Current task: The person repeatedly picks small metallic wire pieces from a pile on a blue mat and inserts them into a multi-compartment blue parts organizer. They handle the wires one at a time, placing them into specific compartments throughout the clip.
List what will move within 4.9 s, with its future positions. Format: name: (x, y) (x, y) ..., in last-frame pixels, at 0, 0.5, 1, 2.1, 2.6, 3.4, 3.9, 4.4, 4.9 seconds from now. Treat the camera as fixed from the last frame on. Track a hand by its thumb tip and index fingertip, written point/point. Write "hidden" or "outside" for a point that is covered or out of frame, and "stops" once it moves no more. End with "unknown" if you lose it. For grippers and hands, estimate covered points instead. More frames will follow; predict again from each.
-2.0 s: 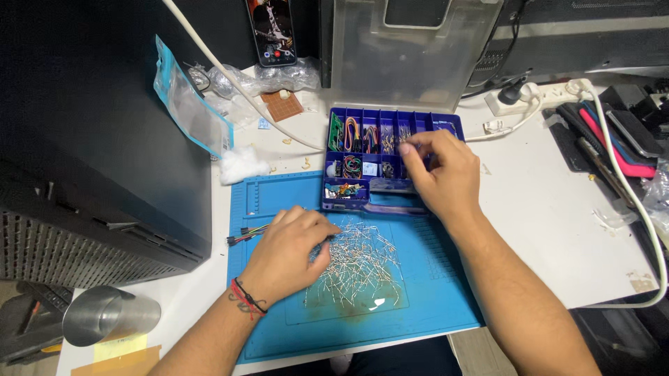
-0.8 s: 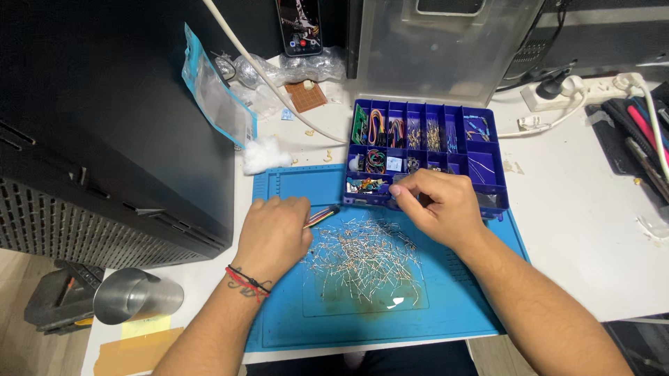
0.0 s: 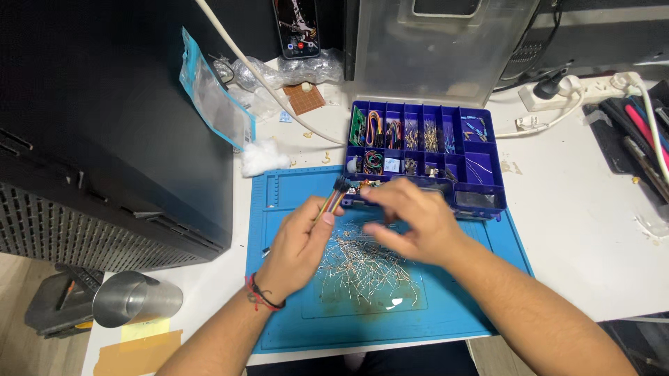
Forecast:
multicolored jumper wire bundle: (330, 203) (360, 213) (359, 222) (346, 219) (408, 144) (387, 133) (390, 133) stops
multicolored jumper wire bundle: (267, 252) (267, 252) (267, 252) (267, 252) hidden hidden (279, 225) (299, 222) (320, 213)
left hand: (328, 213)/(343, 218) (355, 232)/(347, 196) (357, 232)/(351, 200) (351, 224)/(353, 211) (340, 214)/(337, 200) (338, 214)/(338, 205) (313, 203)/(323, 199) (307, 225)/(300, 216) (334, 209)/(326, 192)
right hand: (367, 223)/(365, 193) (348, 240)/(356, 186) (357, 232)/(343, 207) (352, 226)/(354, 215) (417, 151)/(420, 145) (388, 136)/(391, 127) (394, 142)/(391, 129) (360, 194)/(352, 186) (339, 227)/(337, 187)

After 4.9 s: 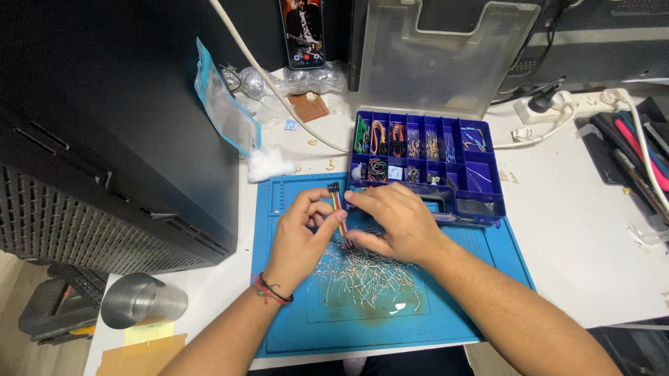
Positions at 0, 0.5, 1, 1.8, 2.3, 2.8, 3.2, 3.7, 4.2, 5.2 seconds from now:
multicolored jumper wire bundle: (340, 214) (345, 224) (359, 214) (341, 213) (347, 194) (377, 134) stops
left hand: (340, 214)/(333, 198) (340, 214)/(328, 186) (343, 217)/(338, 189) (341, 217)/(341, 211) (337, 205)/(337, 193) (343, 212)/(345, 209) (345, 215)/(347, 213) (344, 215)/(347, 214) (344, 217)/(346, 214) (329, 232)/(337, 225)
right hand: (347, 231)/(345, 193) (341, 243)/(339, 197) (350, 222)/(351, 207) (349, 226)/(355, 208) (358, 207)/(354, 199) (387, 133)/(385, 124) (380, 137)/(379, 132) (388, 146)/(384, 140) (383, 140)/(382, 139) (360, 268)/(379, 221)

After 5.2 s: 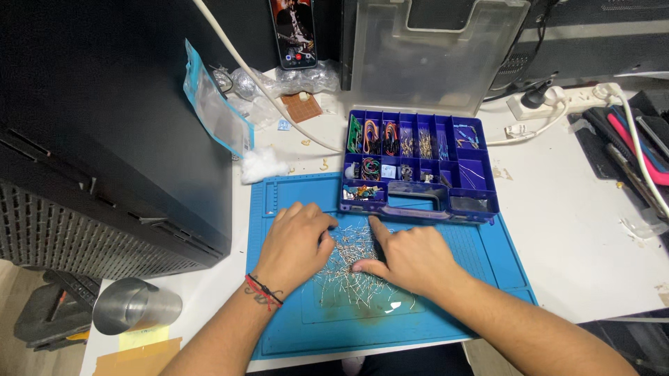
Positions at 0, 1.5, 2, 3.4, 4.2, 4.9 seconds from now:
small resistor with wire leads: hidden (351, 241) (349, 232) (362, 233) stops
left hand: (324, 232)/(332, 226) (347, 237)/(343, 235) (349, 238)/(349, 225) (358, 235)/(361, 232) stops
right hand: (355, 267)/(375, 220) (362, 254)/(363, 246) (357, 235)/(353, 230) (365, 234)/(367, 234) stops

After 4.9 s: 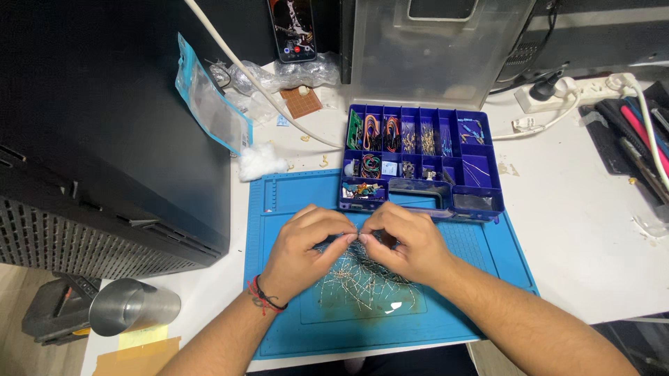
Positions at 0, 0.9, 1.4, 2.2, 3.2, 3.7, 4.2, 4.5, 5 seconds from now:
small resistor with wire leads: (358, 235) (355, 237) (358, 241) (361, 242) (360, 243) (356, 235) (357, 230) (398, 189) hidden
left hand: (354, 235)/(359, 232) (352, 236)/(353, 236) (355, 240)/(356, 242) (353, 238)/(358, 240) (356, 243)/(358, 242) (350, 237)/(350, 235) (349, 235)/(351, 232) (348, 231)/(348, 215) (353, 237)/(354, 229)
right hand: (362, 233)/(365, 234) (360, 238)/(366, 236) (358, 242)/(364, 243) (364, 242)/(368, 243) (360, 243)/(367, 244) (363, 232)/(361, 233) (364, 230)/(364, 229) (405, 184)/(406, 188) (463, 143)/(463, 136)

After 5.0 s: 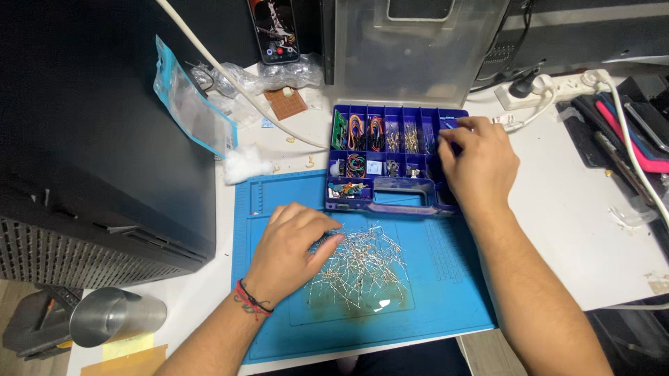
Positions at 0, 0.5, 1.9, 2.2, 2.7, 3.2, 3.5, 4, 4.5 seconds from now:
left hand: (340, 236)/(340, 228) (323, 241)/(333, 239) (338, 249)/(330, 243) (335, 250)/(326, 247) (341, 247)/(333, 247) (336, 238)/(341, 229) stops
right hand: (445, 140)/(445, 134) (437, 146)/(432, 117) (364, 222)/(353, 220) (357, 240)/(345, 233) (354, 240)/(352, 239) (356, 235)/(355, 233) (354, 246)/(358, 235) (351, 239)/(349, 230) (349, 235)/(346, 231)

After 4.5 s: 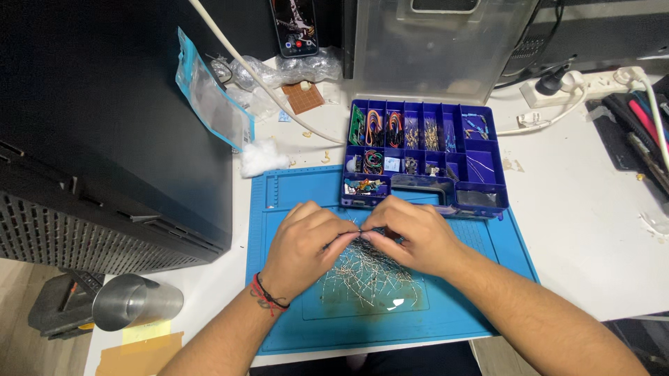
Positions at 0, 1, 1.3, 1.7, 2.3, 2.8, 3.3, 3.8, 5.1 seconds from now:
left hand: (353, 231)/(357, 228) (353, 232)/(352, 236) (350, 234)/(350, 240) (343, 230)/(344, 236) (356, 234)/(359, 231) (354, 234)/(356, 232) (355, 236)/(354, 238) (356, 236)/(355, 238) (353, 232)/(353, 233)
right hand: (365, 232)/(362, 229) (363, 231)/(361, 226) (365, 231)/(363, 231) (372, 228)/(376, 221) (366, 231)/(366, 232) (364, 234)/(367, 234) (363, 237)/(368, 238) (365, 238)/(365, 237) (367, 229)/(371, 232)

